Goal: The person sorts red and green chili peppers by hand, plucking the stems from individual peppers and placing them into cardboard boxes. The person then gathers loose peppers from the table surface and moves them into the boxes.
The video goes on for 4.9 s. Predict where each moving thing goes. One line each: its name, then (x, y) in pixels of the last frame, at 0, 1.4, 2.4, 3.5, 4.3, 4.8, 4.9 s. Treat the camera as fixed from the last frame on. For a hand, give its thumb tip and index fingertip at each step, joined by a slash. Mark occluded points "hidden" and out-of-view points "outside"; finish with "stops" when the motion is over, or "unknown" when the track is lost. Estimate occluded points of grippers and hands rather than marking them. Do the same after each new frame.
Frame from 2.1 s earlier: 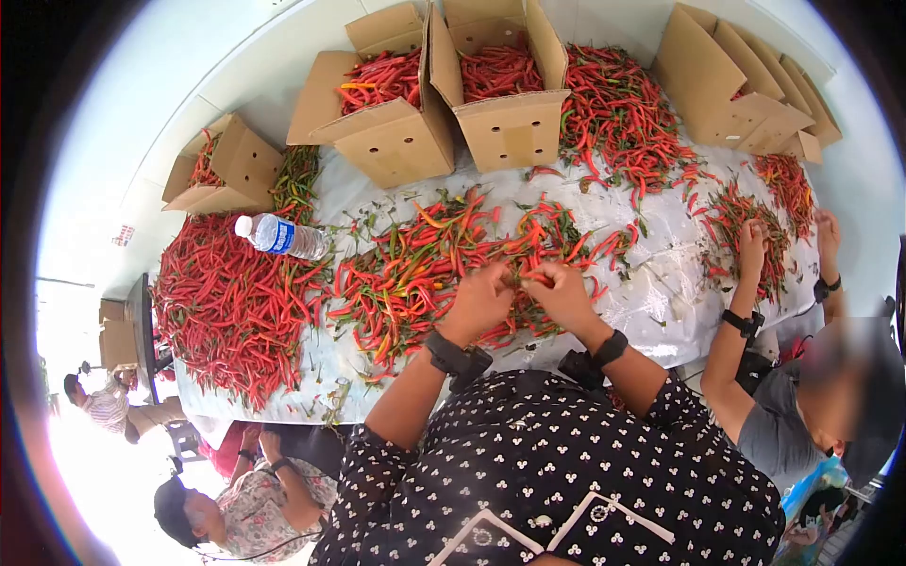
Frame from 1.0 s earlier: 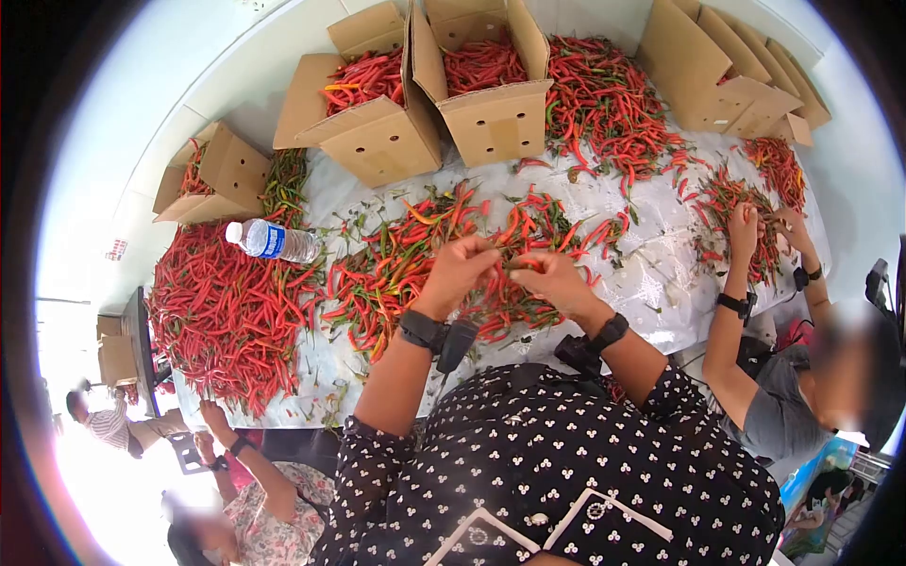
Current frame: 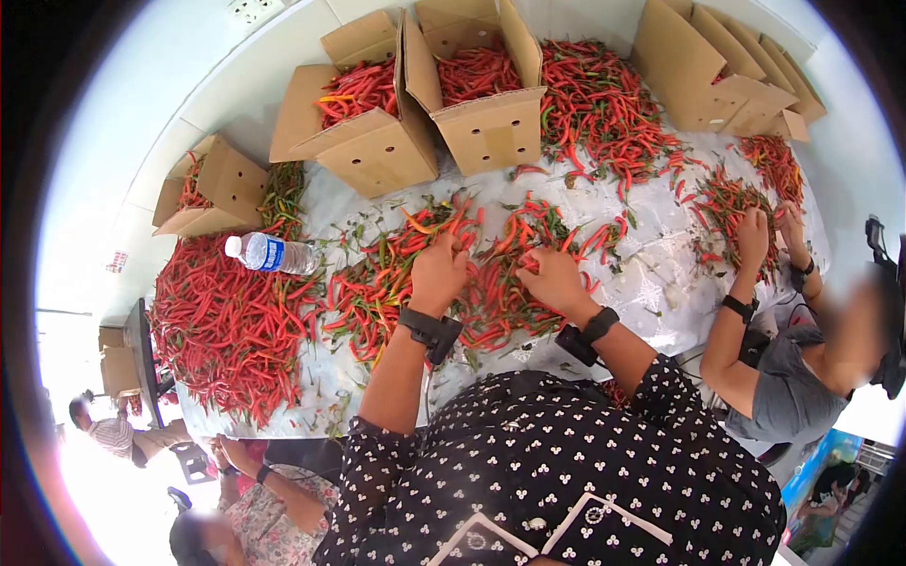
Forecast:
handful of red chili peppers: (529, 263) (531, 291) (519, 265) (528, 266) (547, 270) (527, 280) (516, 276)
left hand: (465, 256)/(457, 249) (520, 322)/(516, 317) (494, 297)/(492, 300) (465, 264)/(463, 257) (459, 279)/(455, 273) (440, 264)/(430, 262) (442, 255)/(437, 261)
right hand: (522, 270)/(526, 262) (524, 271)/(525, 284) (498, 268)/(500, 269) (514, 272)/(512, 269) (542, 250)/(540, 253) (514, 272)/(514, 271) (501, 271)/(503, 271)

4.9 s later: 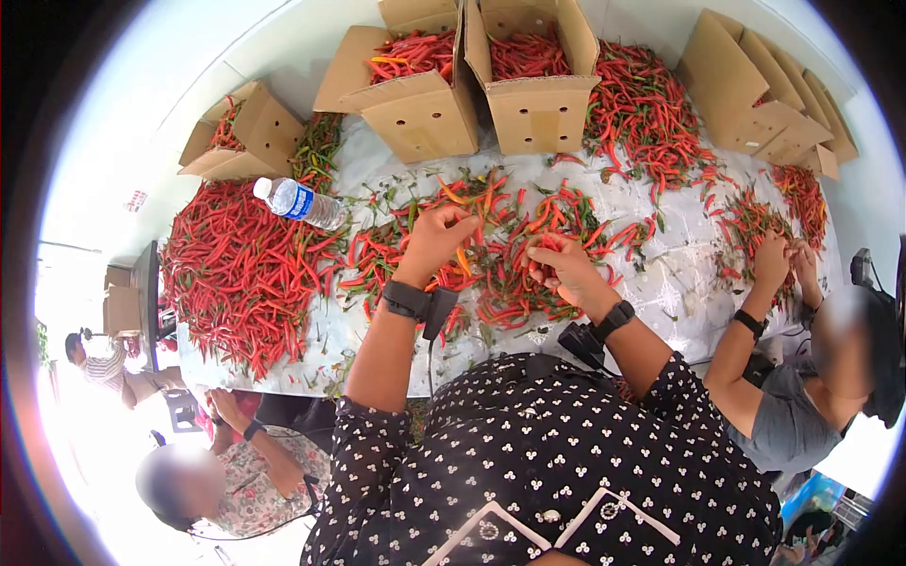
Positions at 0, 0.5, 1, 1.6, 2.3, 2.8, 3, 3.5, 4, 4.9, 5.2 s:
handful of red chili peppers: (546, 255) (539, 236) (553, 238) (536, 248) (563, 251) (561, 267) (552, 261) (558, 249) (562, 253) (560, 251) (573, 245)
orange chili pepper: (463, 260) (496, 250) (496, 250) (496, 250) (496, 250) (496, 250) (496, 250) (496, 250) (496, 250) (500, 220) hidden
left hand: (475, 223)/(469, 230) (504, 221)/(500, 233) (527, 250)/(521, 254) (517, 223)/(521, 225) (513, 248)/(507, 255) (508, 283)/(499, 279) (513, 280)/(506, 275) (522, 251)/(513, 265) (472, 217)/(467, 212) (491, 203)/(483, 211) (500, 219)/(488, 207)
right hand: (532, 248)/(533, 248) (519, 244)/(521, 241) (538, 233)/(537, 236) (517, 260)/(520, 251) (562, 226)/(558, 233) (550, 256)/(545, 265) (533, 259)/(530, 259) (533, 254)/(533, 246) (553, 241)/(552, 246) (544, 255)/(544, 252) (560, 239)/(560, 239)

